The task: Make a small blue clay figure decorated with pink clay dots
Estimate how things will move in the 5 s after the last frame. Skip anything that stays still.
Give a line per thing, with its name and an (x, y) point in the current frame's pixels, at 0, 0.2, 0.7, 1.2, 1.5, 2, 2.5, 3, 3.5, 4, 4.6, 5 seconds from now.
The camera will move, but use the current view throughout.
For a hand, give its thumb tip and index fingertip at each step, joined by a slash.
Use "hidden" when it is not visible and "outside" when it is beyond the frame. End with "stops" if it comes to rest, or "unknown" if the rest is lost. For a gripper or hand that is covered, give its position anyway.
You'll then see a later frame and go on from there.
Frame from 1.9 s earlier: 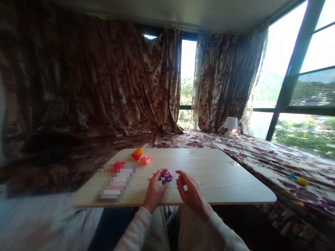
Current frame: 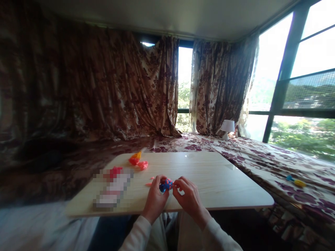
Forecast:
blue clay figure with pink dots: (166, 185) (166, 185) (167, 184) (165, 184) (164, 183) (162, 184) (163, 184) (163, 179) (167, 182) stops
left hand: (167, 188)/(167, 181) (167, 188)/(167, 179) (168, 187)/(165, 177) (167, 186)/(164, 176) (166, 187)/(164, 174) (163, 187)/(162, 174) (164, 189)/(164, 176) (167, 183)/(162, 172) (169, 184)/(166, 173) (169, 185)/(167, 175) stops
right hand: (176, 186)/(173, 188) (175, 186)/(173, 189) (176, 185)/(174, 189) (176, 188)/(168, 183) (176, 189)/(167, 183) (177, 189)/(168, 180) (175, 191)/(166, 184) (177, 183)/(174, 176) (178, 183)/(172, 177) (176, 187)/(169, 177) (178, 185)/(171, 177) (176, 185)/(171, 180)

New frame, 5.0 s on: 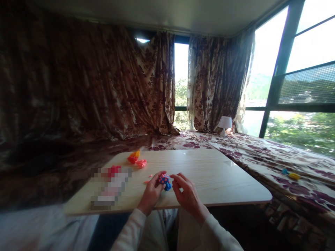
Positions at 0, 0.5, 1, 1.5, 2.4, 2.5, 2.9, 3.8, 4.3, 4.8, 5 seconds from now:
right hand: (174, 183)/(168, 178) (172, 183)/(169, 183) (173, 183)/(170, 183) (173, 186)/(166, 180) (175, 183)/(170, 182) (174, 184)/(170, 182) (173, 187)/(165, 183) (175, 186)/(168, 180) (174, 188)/(164, 182) (179, 177)/(175, 177) (175, 183)/(171, 183)

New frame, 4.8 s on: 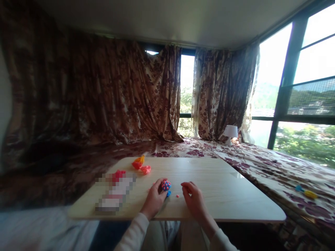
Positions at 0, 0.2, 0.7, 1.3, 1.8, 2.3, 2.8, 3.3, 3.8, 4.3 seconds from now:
blue clay figure with pink dots: (166, 186) (166, 189) (167, 189) (166, 189) (166, 188) (165, 185) (148, 186) (148, 185) (150, 185) (156, 182)
left hand: (169, 191)/(168, 181) (169, 193)/(169, 181) (169, 195)/(169, 180) (169, 193)/(168, 180) (170, 193)/(168, 183) (167, 187)/(163, 185) (149, 182)/(147, 189) (148, 182)/(149, 187) (150, 181)/(149, 188) (156, 184)/(153, 181)
right hand: (184, 188)/(180, 187) (180, 194)/(176, 194) (180, 192)/(177, 194) (184, 187)/(179, 186) (183, 188)/(180, 188) (184, 185)/(181, 186) (182, 185)/(183, 193) (183, 186)/(181, 186) stops

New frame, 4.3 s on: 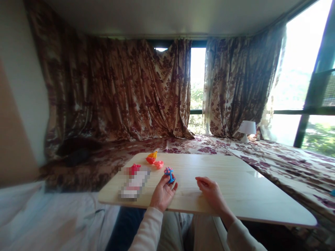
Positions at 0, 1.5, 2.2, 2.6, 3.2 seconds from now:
right hand: (197, 181)/(194, 181) (197, 179)/(198, 188) (196, 180)/(196, 186) (196, 180)/(195, 183) (196, 180)/(196, 185)

